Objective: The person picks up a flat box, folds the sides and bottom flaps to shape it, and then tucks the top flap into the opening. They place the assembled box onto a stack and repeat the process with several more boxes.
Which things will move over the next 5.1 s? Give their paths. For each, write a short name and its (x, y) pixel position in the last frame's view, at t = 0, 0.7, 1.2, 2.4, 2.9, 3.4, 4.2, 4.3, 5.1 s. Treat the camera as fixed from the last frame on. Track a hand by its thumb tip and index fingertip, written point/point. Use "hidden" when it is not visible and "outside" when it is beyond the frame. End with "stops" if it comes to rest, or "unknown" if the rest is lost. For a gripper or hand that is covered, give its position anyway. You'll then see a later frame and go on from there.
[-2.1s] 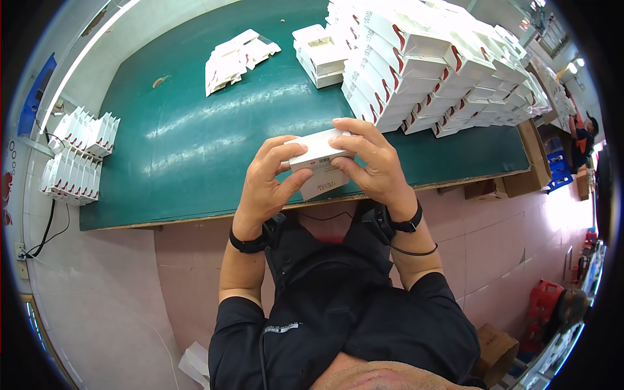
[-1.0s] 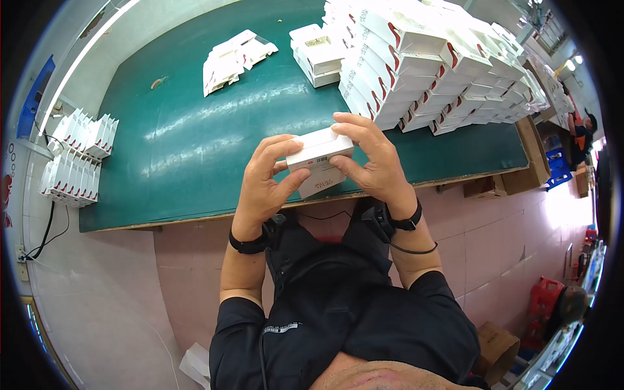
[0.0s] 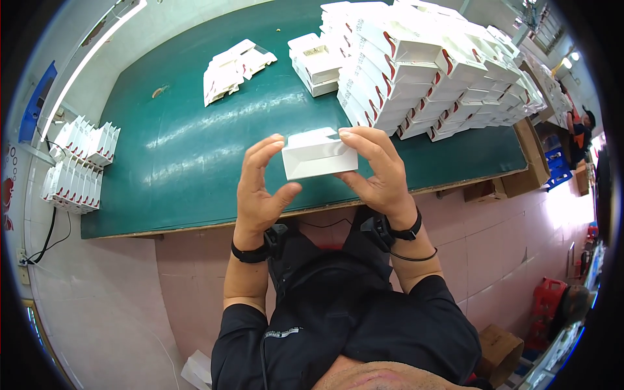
white windowed carton with red shoe print: (319, 154) (307, 119) (301, 59) (316, 47) stops
white windowed carton with red shoe print: (224, 75) (224, 75) (224, 75) (224, 75) (224, 75) (222, 69) (211, 84) (227, 99) (300, 145)
left hand: (298, 181)/(277, 144) (280, 142)/(283, 143) (277, 76)/(274, 77) (302, 61)/(295, 68) (247, 85)/(228, 77) (238, 85)/(230, 77) (186, 90)/(186, 84) (195, 97)/(197, 91) (279, 153)/(273, 128)
right hand: (337, 172)/(342, 137) (340, 168)/(330, 155) (346, 182)/(347, 167) stops

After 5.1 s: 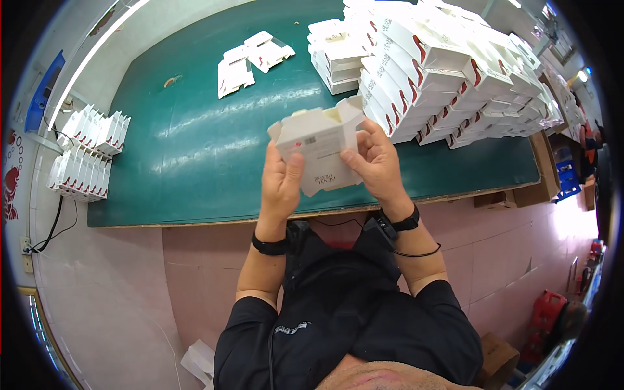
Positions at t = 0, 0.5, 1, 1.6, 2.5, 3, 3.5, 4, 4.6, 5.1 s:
white windowed carton with red shoe print: (320, 148) (328, 156) (330, 165) (332, 171) (333, 176) (336, 173) (342, 178) (340, 183) (337, 178) (336, 179)
left hand: (298, 155)/(291, 128) (318, 166)/(288, 135) (320, 173)/(285, 133) (320, 185)/(303, 148) (321, 188)/(293, 158) (318, 185)/(320, 156) (321, 188)/(339, 168) (320, 193)/(338, 174) (323, 186)/(319, 166) (322, 186)/(318, 167)
right hand: (340, 156)/(347, 120) (332, 173)/(347, 126) (343, 168)/(352, 128) (346, 172)/(354, 133) (355, 172)/(365, 144) (354, 167)/(357, 140) (358, 169)/(364, 136) (351, 180)/(358, 165) (354, 175)/(365, 163) (352, 177)/(354, 149)

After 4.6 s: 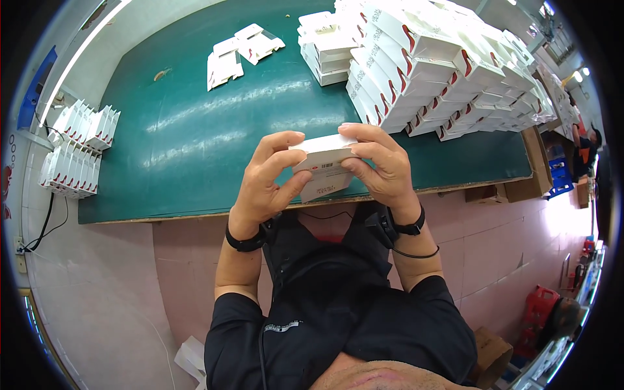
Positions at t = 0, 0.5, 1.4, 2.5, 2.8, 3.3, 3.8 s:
white windowed carton with red shoe print: (323, 166) (322, 166) (325, 171) (330, 158) (330, 146) (318, 127) (296, 84)
left hand: (309, 176)/(305, 154) (309, 176)/(304, 156) (316, 181)/(310, 159) (312, 182)/(301, 146) (309, 167)/(291, 138) (287, 145)/(292, 147) (277, 109)/(273, 107)
right hand: (341, 164)/(353, 152) (339, 166)/(341, 137) (338, 169)/(341, 151) (346, 170)/(352, 132) (348, 166)/(354, 132) (349, 165)/(342, 153) (357, 175)/(359, 151)

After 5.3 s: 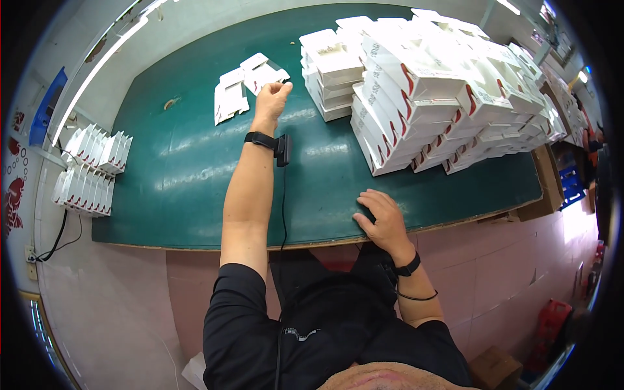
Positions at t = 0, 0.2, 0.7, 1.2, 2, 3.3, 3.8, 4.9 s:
white windowed carton with red shoe print: (231, 97) (231, 97) (232, 93) (230, 90) (252, 161) (309, 208) (316, 217) (319, 229)
left hand: (291, 81)/(287, 87) (262, 101)/(243, 102) (257, 105)/(228, 102) (242, 104)/(228, 105) (229, 147)/(228, 141) (311, 222)/(278, 174) (286, 218)/(281, 177) (305, 228)/(285, 185)
right hand: (357, 217)/(362, 201) (360, 216)/(363, 201) (360, 216)/(364, 202) (359, 215)/(363, 201) (337, 207)/(338, 186) (319, 217)/(339, 164) (325, 222)/(338, 170) (343, 217)/(350, 190)

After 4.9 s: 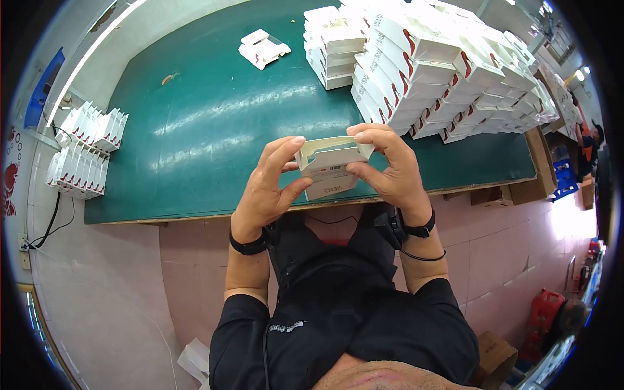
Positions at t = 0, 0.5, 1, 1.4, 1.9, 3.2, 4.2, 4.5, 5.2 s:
white windowed carton with red shoe print: (331, 168) (330, 169) (329, 168) (330, 167) (329, 169) (325, 168) (331, 163) (335, 138) (314, 112)
left hand: (310, 182)/(293, 135) (312, 187)/(295, 155) (309, 187)/(299, 157) (307, 184)/(304, 153) (304, 184)/(319, 159) (314, 181)/(307, 149) (319, 185)/(309, 151) (300, 172)/(287, 139) (295, 139)/(291, 134)
right hand: (349, 168)/(357, 139) (350, 170)/(355, 140) (350, 173)/(353, 144) (350, 173)/(350, 145) (353, 171)/(355, 150) (341, 175)/(338, 142) (346, 176)/(349, 140) (363, 165)/(365, 137) (363, 173)/(363, 149)

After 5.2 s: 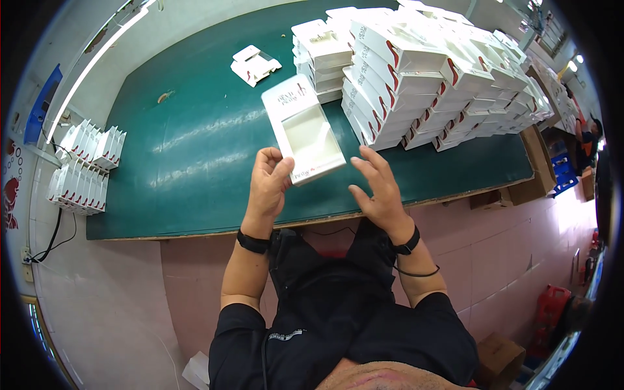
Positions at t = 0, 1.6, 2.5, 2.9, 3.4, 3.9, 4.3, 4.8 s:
white windowed carton with red shoe print: (303, 130) (322, 32) stops
white windowed carton with red shoe print: (255, 65) (255, 65) (256, 61) (251, 58) (237, 76) (245, 133) (282, 178) (308, 159)
left hand: (287, 157)/(283, 152) (287, 55)/(279, 61) (265, 81)/(246, 74) (253, 78)/(243, 77) (229, 97)/(229, 97) (217, 146)/(218, 145) (255, 173)/(257, 174) (255, 161)/(275, 142)
right hand: (355, 187)/(353, 165) (356, 194)/(360, 180) unknown

